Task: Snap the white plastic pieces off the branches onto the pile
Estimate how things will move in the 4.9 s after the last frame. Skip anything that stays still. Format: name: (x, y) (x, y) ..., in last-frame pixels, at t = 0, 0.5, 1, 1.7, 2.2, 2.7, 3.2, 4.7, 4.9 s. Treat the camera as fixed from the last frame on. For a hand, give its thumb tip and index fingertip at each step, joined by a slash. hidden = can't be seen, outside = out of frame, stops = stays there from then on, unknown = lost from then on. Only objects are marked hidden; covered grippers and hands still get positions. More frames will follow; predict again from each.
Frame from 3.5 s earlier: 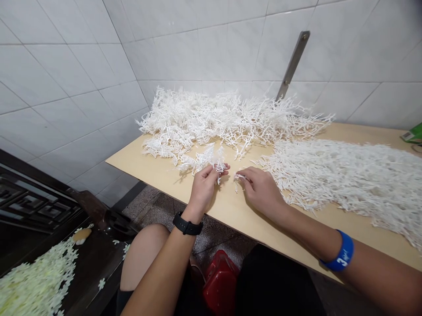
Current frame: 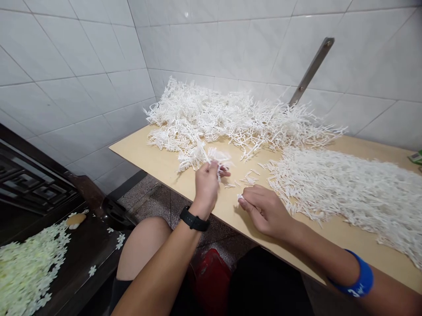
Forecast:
white plastic branch cluster: (204, 159) (206, 163) (208, 162) (206, 160) (211, 161) (212, 167) (199, 166) (213, 164) (214, 161)
left hand: (220, 159)/(224, 169) (225, 161)/(228, 169) (233, 162)/(238, 167) (229, 158)/(232, 167) (234, 165)/(237, 175) (247, 173)/(253, 177) (230, 161)/(234, 163) (243, 178)/(244, 185) (232, 163)/(234, 163)
right hand: (241, 198)/(252, 213) (244, 182)/(246, 189) (240, 184)/(244, 186) (243, 188)/(237, 192) (258, 169)/(247, 172) (242, 182)/(244, 199) (244, 182)/(240, 190) (237, 166)/(236, 173) (238, 155)/(243, 161)

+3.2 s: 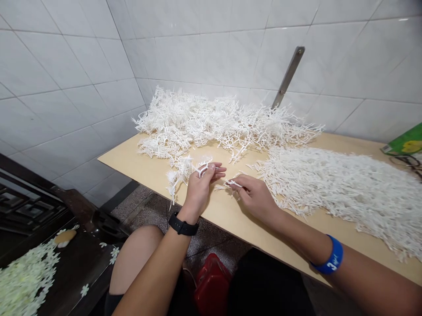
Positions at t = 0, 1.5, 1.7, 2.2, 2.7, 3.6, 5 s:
white plastic branch cluster: (187, 172) (202, 168) (202, 165) (204, 166) (212, 171) (214, 169) (208, 161)
left hand: (216, 165)/(221, 166) (231, 181)/(233, 187) (219, 167)/(222, 167) (216, 165)/(228, 165) (225, 178)/(236, 180) (225, 176)/(238, 176) (203, 161)/(216, 165)
right hand: (232, 184)/(230, 193) (225, 169)/(224, 176) (224, 159)/(229, 164) (214, 175)/(214, 175) (224, 176)/(211, 195) (229, 170)/(215, 192) (243, 182)/(226, 169)

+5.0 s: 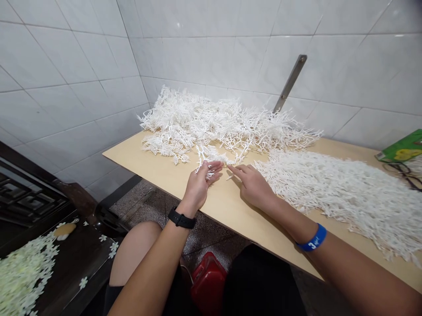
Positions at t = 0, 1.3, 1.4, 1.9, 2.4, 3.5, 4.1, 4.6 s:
white plastic branch cluster: (211, 160) (210, 158) (210, 158) (210, 157) (211, 159) (213, 163) (220, 167) (220, 175)
left hand: (207, 160)/(218, 163) (214, 162)/(222, 166) (213, 162)/(221, 165) (198, 160)/(207, 159) (219, 168)/(224, 163) (234, 188)/(236, 187) (208, 168)/(204, 156) (214, 168)/(205, 156)
right hand: (243, 181)/(227, 168) (233, 180)/(227, 188) (235, 181)/(223, 179) (223, 187)/(216, 182) (241, 173)/(234, 168) (233, 179)/(230, 181) (231, 182)/(231, 187) (227, 179)/(230, 191)

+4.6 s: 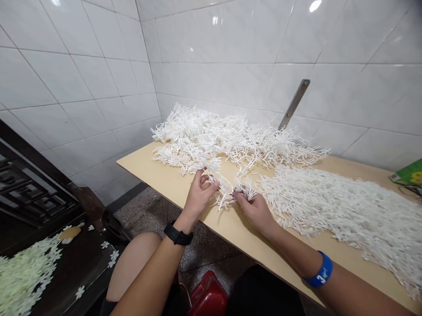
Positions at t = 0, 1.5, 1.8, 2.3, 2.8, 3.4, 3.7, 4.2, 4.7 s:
white plastic branch cluster: (226, 189) (230, 185) (232, 183) (234, 184) (230, 180) (227, 181) (225, 179) (220, 180) (224, 183)
left hand: (220, 182)/(212, 169) (200, 177)/(199, 181) (235, 194)/(240, 197) (259, 219)/(263, 223) (242, 191)/(239, 187) (224, 187)/(220, 188) (216, 185)/(213, 185) (210, 182)/(208, 182) (210, 186)/(216, 188)
right hand: (233, 193)/(235, 206) (244, 181)/(241, 182) (247, 179)/(237, 186) (250, 178)/(232, 176) (244, 183)/(226, 176) (230, 193)/(226, 198) (232, 191)/(235, 173) (244, 181)/(241, 184) (240, 186)/(238, 199)

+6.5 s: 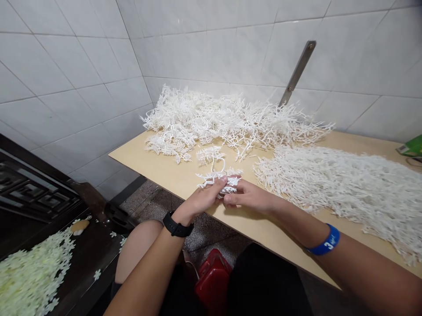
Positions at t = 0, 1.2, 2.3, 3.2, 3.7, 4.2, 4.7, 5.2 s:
white plastic branch cluster: (220, 177) (220, 175) (207, 163) (198, 165) (200, 165) (211, 168) (204, 164) (213, 169)
left hand: (228, 178)/(235, 194) (228, 169)/(238, 178) (217, 158)/(227, 164) (206, 157)/(218, 162) (210, 163)/(222, 162) (225, 172)/(234, 173) (214, 161)/(227, 158) (226, 168)/(237, 163)
right hand: (223, 198)/(221, 205) (223, 190)/(234, 204) (230, 183)/(231, 195) (250, 174)/(239, 169) (249, 171)/(244, 158) (227, 179)/(225, 182) (226, 179)/(222, 184) (219, 183)/(224, 190)

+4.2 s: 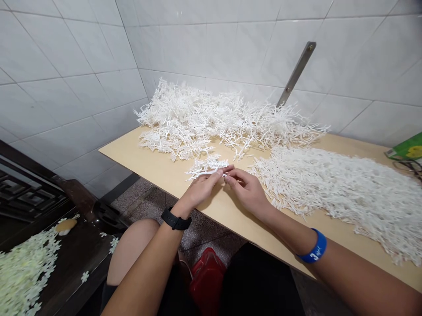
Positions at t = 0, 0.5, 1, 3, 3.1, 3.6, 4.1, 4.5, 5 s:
white plastic branch cluster: (208, 167) (201, 163) (211, 168) (227, 166) (224, 166) (222, 167) (219, 167) (205, 157) (203, 157)
left hand: (223, 171)/(231, 173) (212, 160)/(225, 157) (224, 168)/(235, 163) unknown
right hand: (225, 179)/(223, 182) (224, 179)/(219, 184) (217, 183)/(221, 190) (231, 176)/(230, 186) (229, 179)/(229, 190) (223, 174)/(223, 188) (218, 181)/(227, 200) (232, 173)/(227, 180) (243, 171)/(232, 166)

